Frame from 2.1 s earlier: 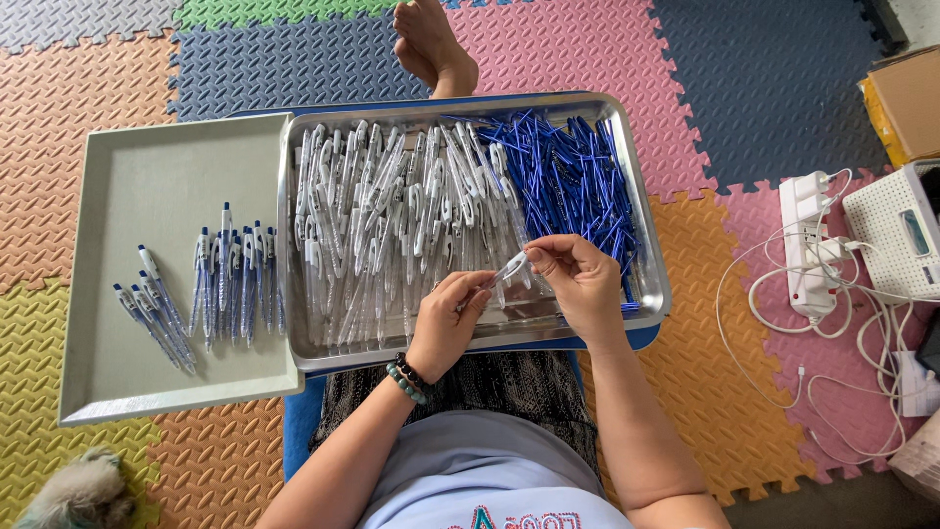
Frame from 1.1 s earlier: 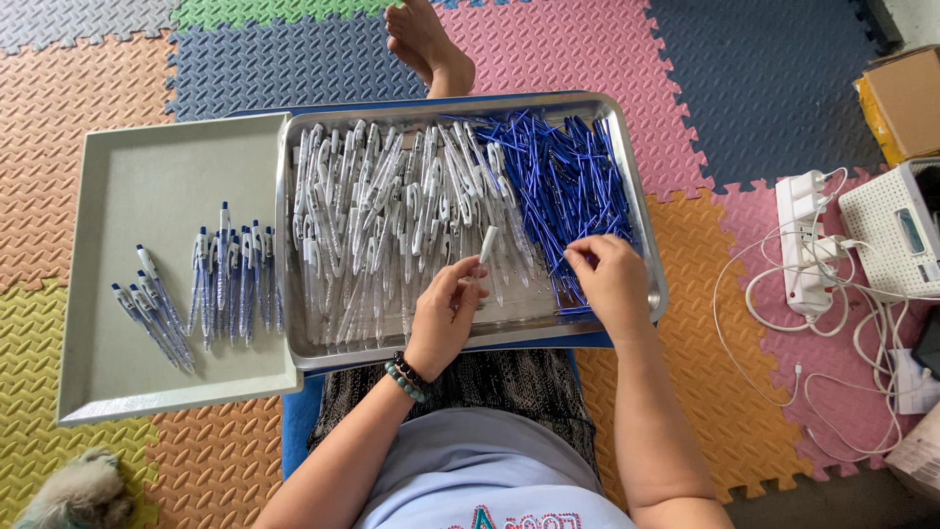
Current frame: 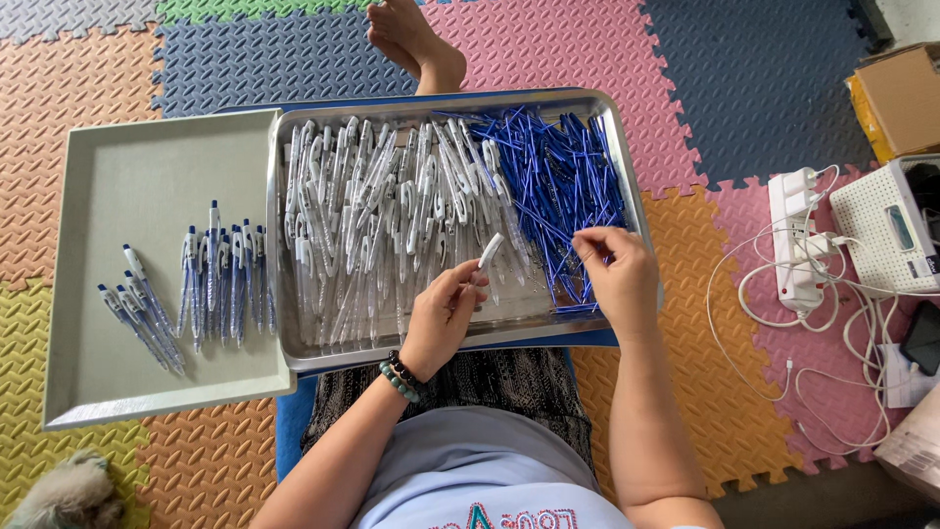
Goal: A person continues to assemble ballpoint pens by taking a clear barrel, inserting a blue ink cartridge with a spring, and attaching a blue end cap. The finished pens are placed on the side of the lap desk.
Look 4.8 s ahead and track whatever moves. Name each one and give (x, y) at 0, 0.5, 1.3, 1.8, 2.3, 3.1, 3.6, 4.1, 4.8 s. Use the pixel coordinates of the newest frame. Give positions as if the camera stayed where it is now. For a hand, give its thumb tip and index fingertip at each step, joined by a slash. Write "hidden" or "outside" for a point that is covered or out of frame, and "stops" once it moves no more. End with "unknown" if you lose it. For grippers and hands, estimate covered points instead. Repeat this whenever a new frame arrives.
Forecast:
clear pen barrel with white clip: (482, 263) (485, 264) (493, 276) stops
blue ink cartridge: (576, 250) (561, 261) (549, 235) (526, 244) hidden hidden hidden hidden hidden
left hand: (469, 290)/(480, 263) (470, 290)/(482, 265) (474, 297)/(494, 275) (478, 293)/(497, 269) (476, 297)/(493, 272) (479, 301)/(492, 271) stops
right hand: (576, 237)/(579, 237) (547, 257)/(544, 252) (574, 212)/(585, 193) (533, 234)/(542, 218) (527, 247)/(524, 238) (512, 273)/(511, 269) (504, 285)/(508, 279) stops

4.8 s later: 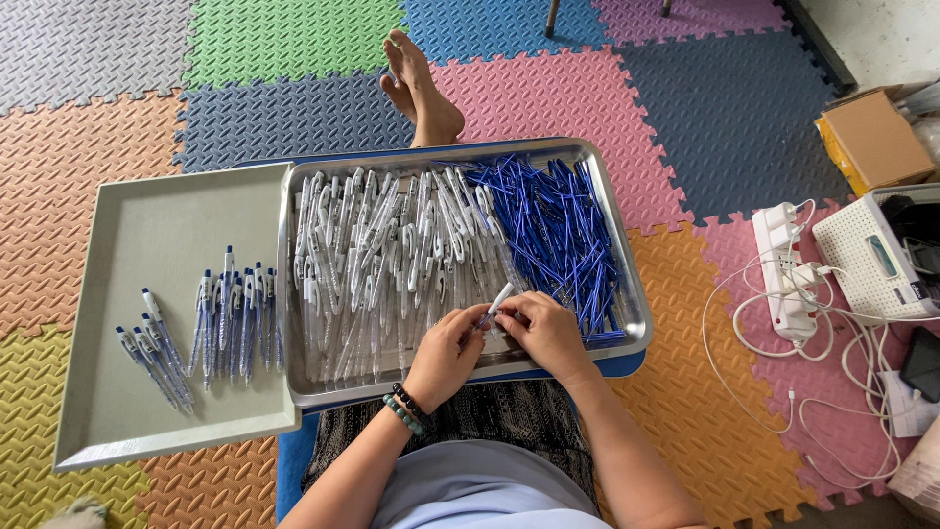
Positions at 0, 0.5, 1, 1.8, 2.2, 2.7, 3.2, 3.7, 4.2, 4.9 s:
clear pen barrel with white clip: (492, 309) (492, 310) (492, 307) (460, 295) (469, 298) (480, 301) (481, 300) (482, 299) (476, 297) (473, 295)
left hand: (477, 336)/(489, 309) (477, 336)/(488, 309) (475, 334)/(486, 308) (461, 323)/(462, 300) (465, 327)/(469, 303) (473, 332)/(478, 305) (473, 332)/(478, 304) (473, 330)/(478, 304) (467, 315)/(476, 303) (466, 316)/(475, 301)
right hand: (498, 319)/(499, 311) (499, 317)/(499, 310) (498, 316)/(498, 309) (553, 280)/(556, 273) (554, 283)/(560, 281) (555, 281)/(561, 282) (555, 283)/(557, 280) (554, 282)/(557, 280) (609, 249)/(608, 244) (567, 257)/(570, 239)

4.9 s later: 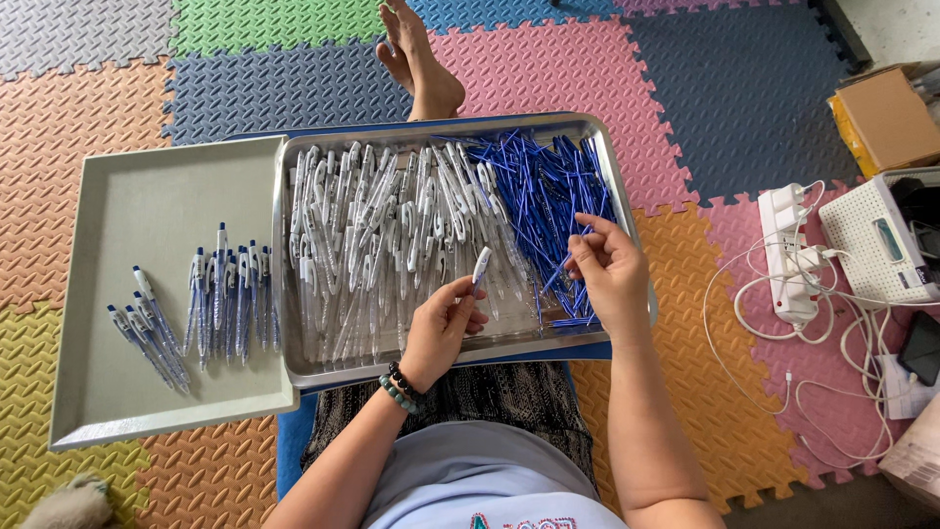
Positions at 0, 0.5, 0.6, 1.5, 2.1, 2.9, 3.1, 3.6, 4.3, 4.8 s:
clear pen barrel with white clip: (476, 276) (478, 278) (479, 279) (480, 281) (488, 287) stops
right hand: (574, 237)/(577, 219) (551, 234)/(553, 228) (540, 228)/(544, 221) (525, 258)/(518, 250) (531, 248)/(528, 254) (515, 250)/(525, 240) (515, 248)/(523, 238) (504, 252)/(513, 245) (510, 252)/(507, 255) (509, 256)/(508, 262)

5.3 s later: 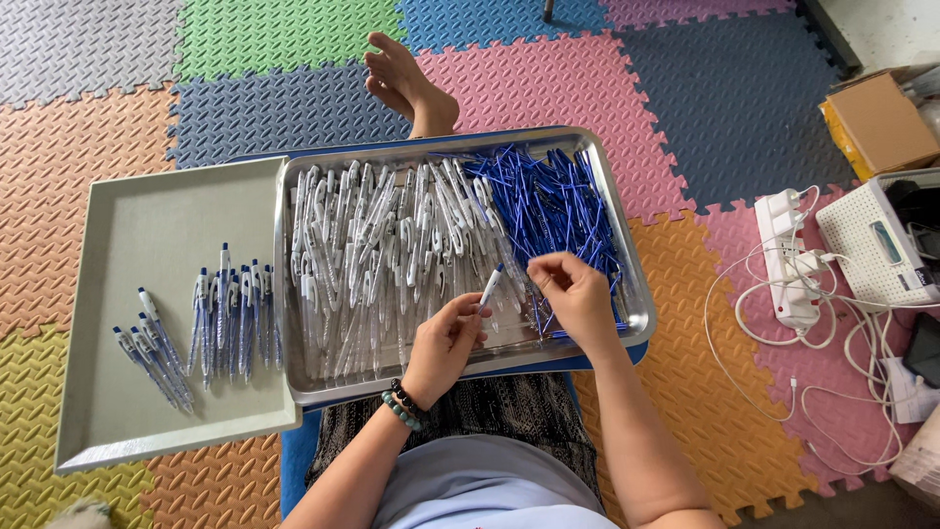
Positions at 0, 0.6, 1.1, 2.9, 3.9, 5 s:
clear pen barrel with white clip: (486, 295) (469, 284) (470, 286) hidden hidden hidden
blue pen end cap: (499, 267) (471, 252) (470, 253) hidden hidden hidden
clear pen barrel with white clip: hidden hidden hidden hidden (471, 310) (451, 298)
left hand: (474, 319)/(483, 299) (463, 316)/(459, 281) (467, 316)/(462, 285) (468, 524)/(480, 516) (478, 326)/(479, 307) (458, 314)/(461, 291)
right hand: (529, 270)/(529, 268) (553, 291)/(552, 287) (536, 322)/(537, 314) (528, 281)/(532, 279) (486, 274)/(493, 264) (555, 283)/(552, 279)

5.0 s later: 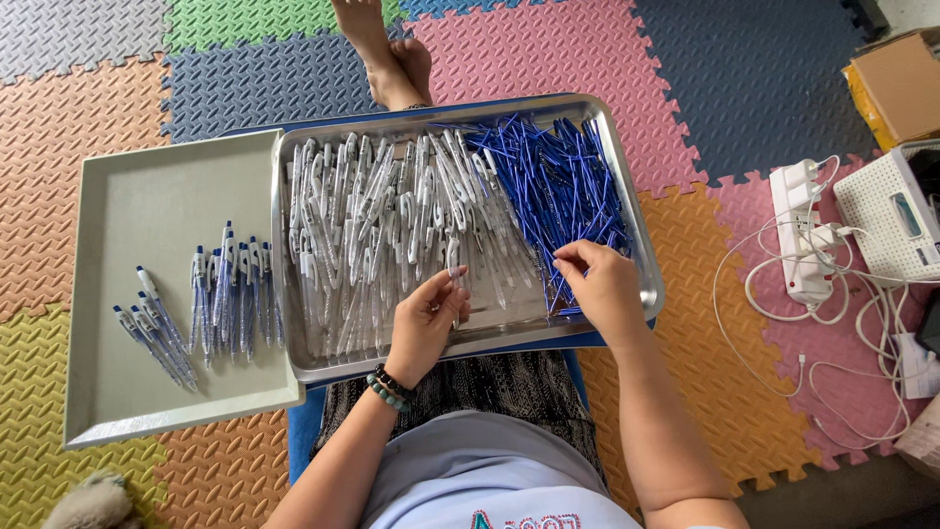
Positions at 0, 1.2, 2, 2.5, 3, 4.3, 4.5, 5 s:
clear pen barrel with white clip: (452, 275) (467, 277) (473, 282) (476, 282) (468, 277) (472, 280) stops
blue ink cartridge: hidden (553, 236) (519, 239) (502, 247) hidden hidden hidden hidden
blue pen end cap: hidden hidden hidden hidden hidden (526, 249) (518, 235) (509, 234)
left hand: (460, 291)/(463, 268) (468, 293)/(474, 281) stops
right hand: (560, 259)/(557, 254) (582, 207)/(582, 209) (560, 201)/(560, 203) (517, 220)/(521, 219) (566, 222)/(563, 217) (524, 250)/(528, 241) (511, 246)/(527, 207) (497, 249)/(511, 219)

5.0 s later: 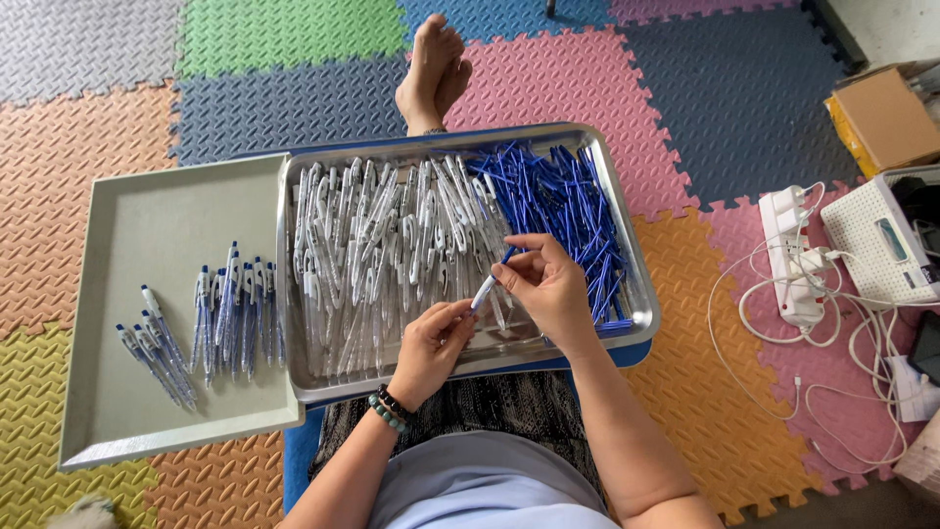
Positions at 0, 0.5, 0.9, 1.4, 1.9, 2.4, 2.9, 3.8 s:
blue pen end cap: (507, 256) (502, 260) (499, 258) (488, 252) (485, 251) (488, 262) (495, 269) (499, 275)
right hand: (495, 270)/(509, 242) (492, 271)/(500, 244) (494, 269)/(494, 240) (486, 265)/(486, 238) (483, 265)/(484, 241) (490, 263)/(487, 249) (494, 268)/(491, 263) (496, 272)/(492, 276)

